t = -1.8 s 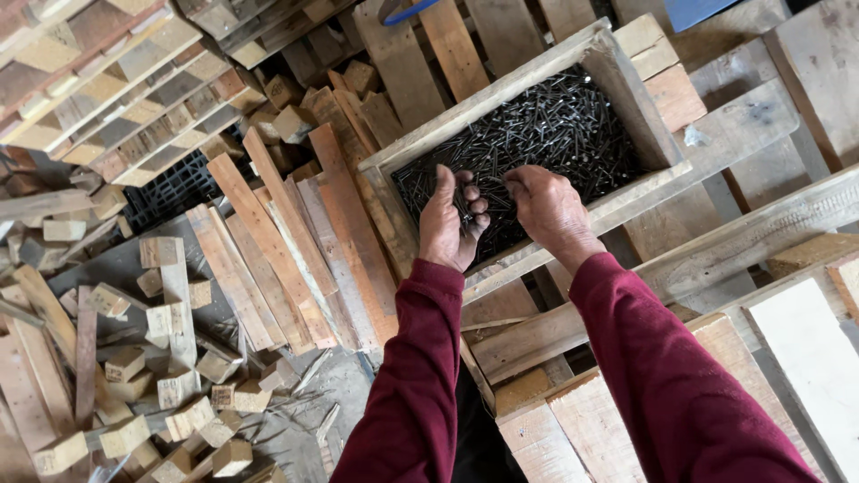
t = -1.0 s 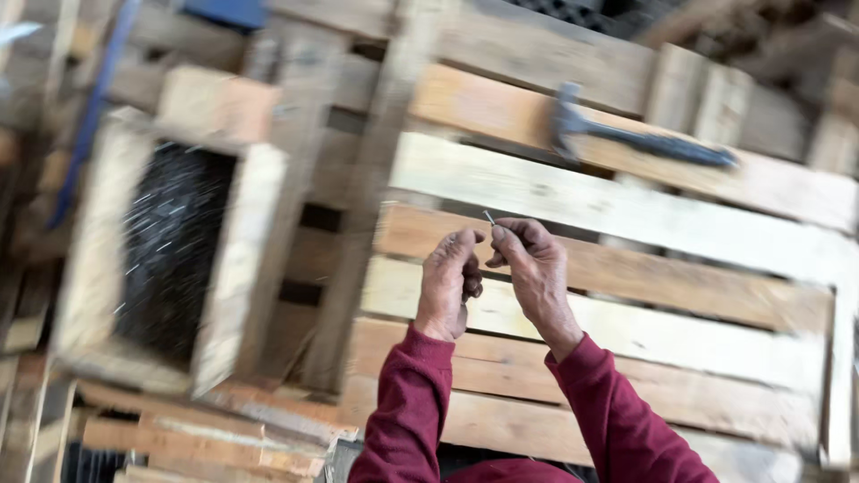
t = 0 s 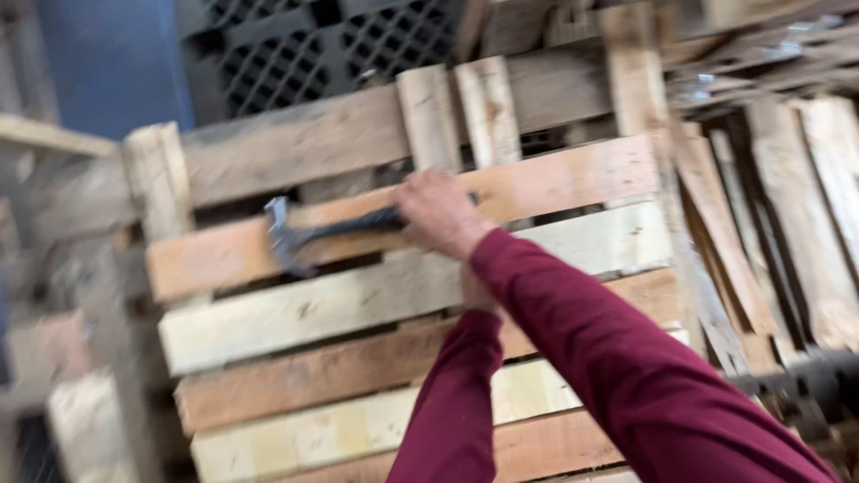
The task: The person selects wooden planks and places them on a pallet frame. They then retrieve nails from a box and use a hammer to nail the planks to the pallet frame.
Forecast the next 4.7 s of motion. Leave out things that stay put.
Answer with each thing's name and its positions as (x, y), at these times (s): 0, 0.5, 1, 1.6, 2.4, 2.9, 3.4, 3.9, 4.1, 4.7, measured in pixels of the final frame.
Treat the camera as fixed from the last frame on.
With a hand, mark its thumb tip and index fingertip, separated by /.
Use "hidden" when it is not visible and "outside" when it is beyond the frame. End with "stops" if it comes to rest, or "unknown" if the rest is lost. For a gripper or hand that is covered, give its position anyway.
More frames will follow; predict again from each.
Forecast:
claw hammer with black grip: (356, 225) (638, 313) (665, 335) (685, 295) outside outside (708, 278) (676, 313) (670, 311) (700, 319)
handful of nails: (481, 278) (495, 245) (608, 219) (615, 216) (580, 199) (581, 202) (592, 213) (606, 245) (613, 253) (611, 232)
left hand: (514, 232)/(498, 230) (516, 226)/(508, 229) (635, 210)/(627, 207) (646, 215)/(639, 210) (596, 179)/(587, 179) (601, 176)/(590, 186) (604, 179)/(596, 188) (620, 215)/(612, 224) (622, 216)/(616, 229) (650, 222)/(647, 217)
right hand: (393, 229)/(386, 188) (629, 376)/(631, 356) (675, 390)/(677, 388) (707, 349)/(703, 359) outside outside (706, 330)/(697, 326) (685, 356)/(675, 361) (694, 361)/(684, 371) (711, 373)/(698, 372)

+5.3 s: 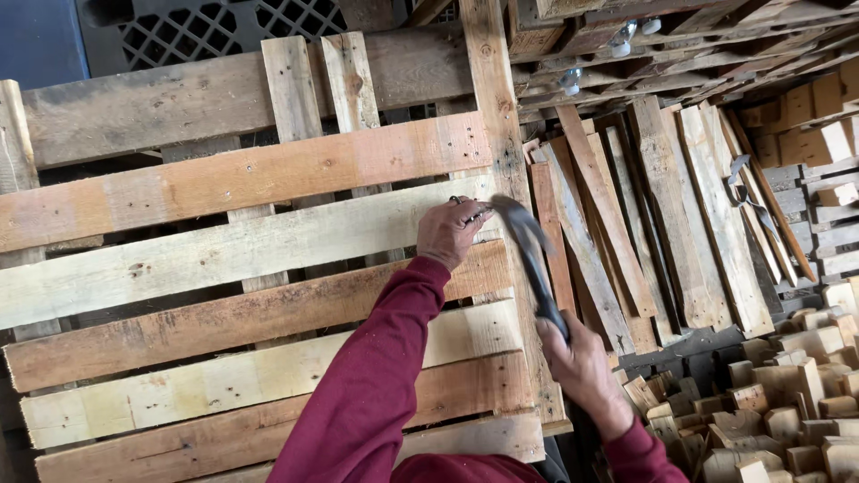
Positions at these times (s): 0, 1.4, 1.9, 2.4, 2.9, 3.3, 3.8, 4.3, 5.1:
claw hammer with black grip: (538, 282) (599, 281) (458, 145) (449, 173) (449, 173) (449, 173) (449, 173) (449, 173) (512, 237)
handful of nails: (468, 212) (412, 184) (397, 206) (365, 282) (366, 281) (364, 282) (365, 276) (435, 313) (435, 312)
orange-brown plank with dark speckles: (268, 315) (268, 315) (268, 315) (275, 324) (285, 319) (286, 319) (289, 318) (272, 316) (272, 316)
left hand: (494, 212)/(497, 205) (417, 157)/(409, 145) (417, 181)/(415, 193) (389, 276)/(378, 271) (388, 276)/(375, 274) (387, 278)/(375, 275) (387, 273)/(375, 268) (436, 299)/(447, 285) (441, 295)/(447, 297)
right hand: (545, 326)/(543, 336) (552, 304)/(552, 306) (488, 195)/(508, 174) (497, 272)/(509, 257) (502, 290)/(504, 279) (499, 286)/(502, 275) (500, 279)/(501, 267) (593, 229)/(592, 217) (518, 291)/(518, 289)

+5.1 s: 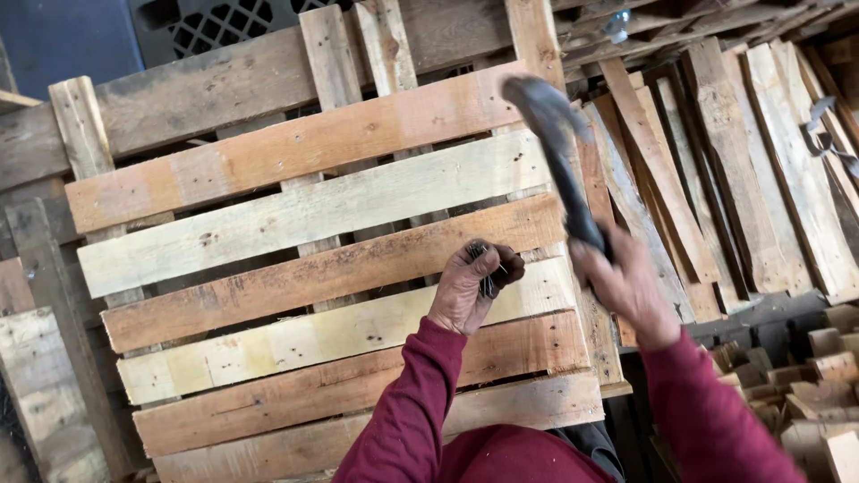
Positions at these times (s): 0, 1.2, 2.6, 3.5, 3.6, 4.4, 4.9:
claw hammer with black grip: (566, 188) (593, 293) (607, 289) (577, 289) (568, 284) (598, 322) (656, 324)
handful of nails: (486, 271) (533, 212) (485, 187) (497, 201) (497, 210) (533, 233) (485, 207)
left hand: (491, 254)/(497, 256) (567, 215)/(556, 202) (498, 161)/(502, 151) (498, 161)/(498, 165) (502, 173)/(502, 175) (558, 228)/(560, 221) (504, 176)/(501, 177)
right hand: (575, 245)/(573, 245) (587, 342)/(582, 359) (612, 321)/(602, 337) (573, 319)/(578, 325) (569, 321)/(569, 341) (583, 366)/(579, 367) (612, 359)/(609, 367)

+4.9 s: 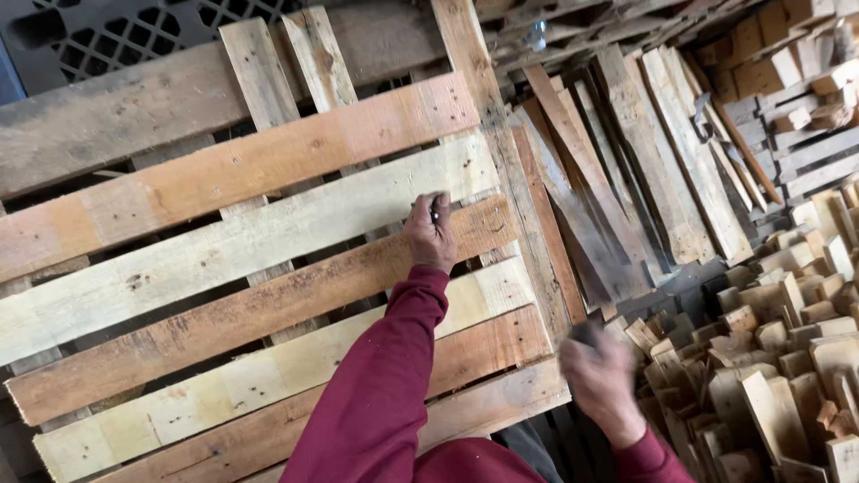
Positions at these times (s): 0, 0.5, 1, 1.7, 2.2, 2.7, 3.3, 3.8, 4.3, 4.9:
claw hammer with black grip: (597, 302) (544, 299) (546, 313) (430, 171) (434, 182) stops
handful of nails: (435, 212) (438, 211) (437, 205) (366, 326) (356, 319) (355, 316) (367, 378) hidden hidden hidden
pale plank with yellow bands: (289, 366) (289, 366) (289, 366) (301, 367) (312, 347) (303, 353) (311, 343) stops
reddish-brown plank: (303, 419) (303, 419) (303, 419) (303, 419) (303, 419) (303, 419) (335, 390) stops
left hand: (449, 182)/(446, 183) (451, 189)/(443, 186) (444, 188)/(437, 172) (382, 315)/(376, 306) (375, 313)/(365, 310) (375, 311)/(364, 305) (380, 373)/(374, 365) (387, 428)/(355, 365) (387, 423)/(359, 368) (391, 420)/(359, 366)
right hand: (565, 339)/(563, 346) (556, 336)/(550, 350) (553, 338)/(550, 360) (477, 190)/(483, 159) (519, 300)/(523, 282) (522, 294)/(520, 281) (536, 348)/(537, 338) (534, 351)/(537, 344) stops

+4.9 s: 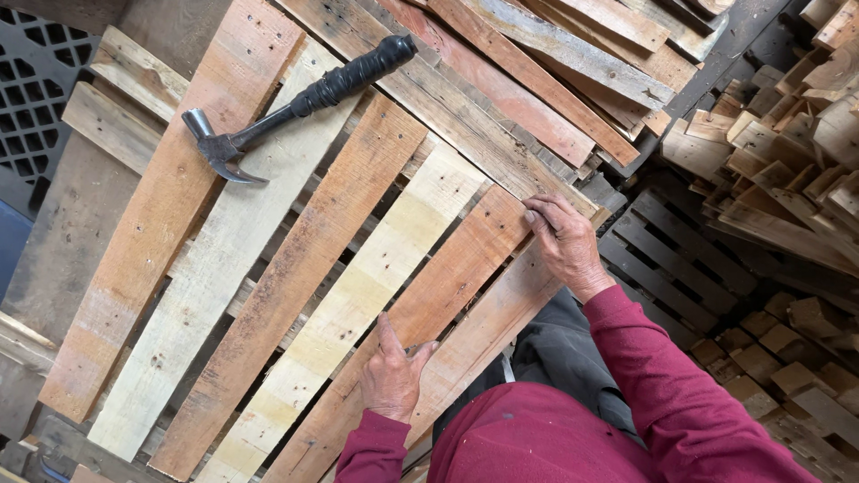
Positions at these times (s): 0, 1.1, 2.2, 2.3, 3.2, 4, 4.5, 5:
claw hammer with black grip: (285, 114) (285, 114) (520, 179) (574, 224) (522, 237) (517, 233) (549, 219) (668, 267)
handful of nails: hidden (396, 342) (400, 245) (399, 246) (428, 233) (419, 167) (436, 167) (415, 160)
reddish-brown plank: (393, 338) (391, 336) (361, 371) stops
left hand: (434, 345)/(378, 315) (388, 313)/(399, 316) (396, 227)/(397, 220) (400, 230)/(397, 222) (415, 198)/(432, 207) (436, 142)/(432, 135) (453, 151)/(445, 140) (424, 140)/(425, 137)
right hand: (528, 214)/(526, 202) (534, 208)/(531, 193) (533, 250)/(538, 239) (567, 287)/(570, 286) (521, 290)/(520, 283) (521, 273)/(526, 284) (546, 281)/(538, 282) (616, 317)/(573, 284)

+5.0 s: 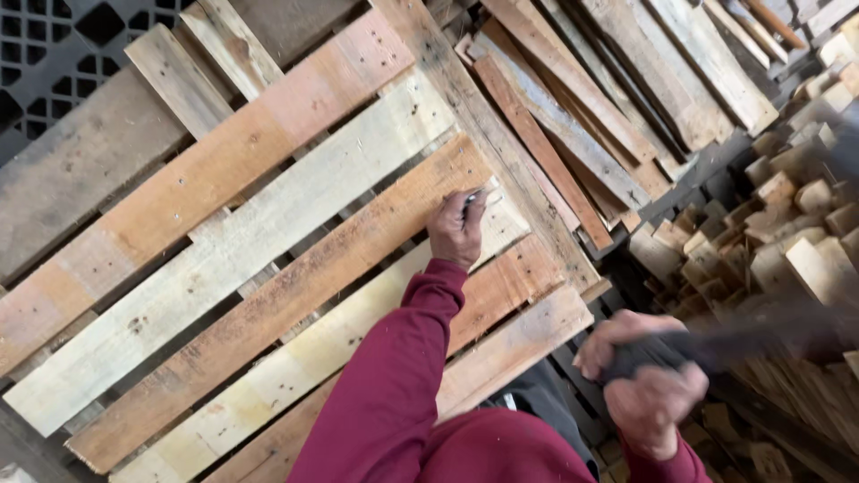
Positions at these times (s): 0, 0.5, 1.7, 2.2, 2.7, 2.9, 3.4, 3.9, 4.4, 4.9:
claw hammer with black grip: (711, 343) (809, 323) (538, 268) (526, 290) (536, 288) (539, 288) (555, 312) (574, 304) (736, 382) hidden
handful of nails: (468, 204) (439, 203) (465, 219) (449, 238) (456, 253) (463, 255) (470, 233) (495, 227) (467, 221) (448, 220)
left hand: (484, 190)/(483, 188) (447, 174)/(457, 186) (436, 184)/(470, 188) (440, 210)/(460, 208) (458, 233)/(464, 237) (470, 236)/(472, 237) (485, 213)/(481, 219) (521, 223)/(512, 218) (484, 203)/(483, 192) (458, 199)/(453, 205)
right hand: (655, 376)/(610, 343) (846, 365)/(794, 367) (539, 308)/(541, 322) (525, 330)/(526, 343) (533, 330)/(529, 338) (536, 335)/(534, 338) (549, 357)/(539, 355) (562, 351)/(557, 355) (628, 392)/(613, 364) outside/(833, 432)

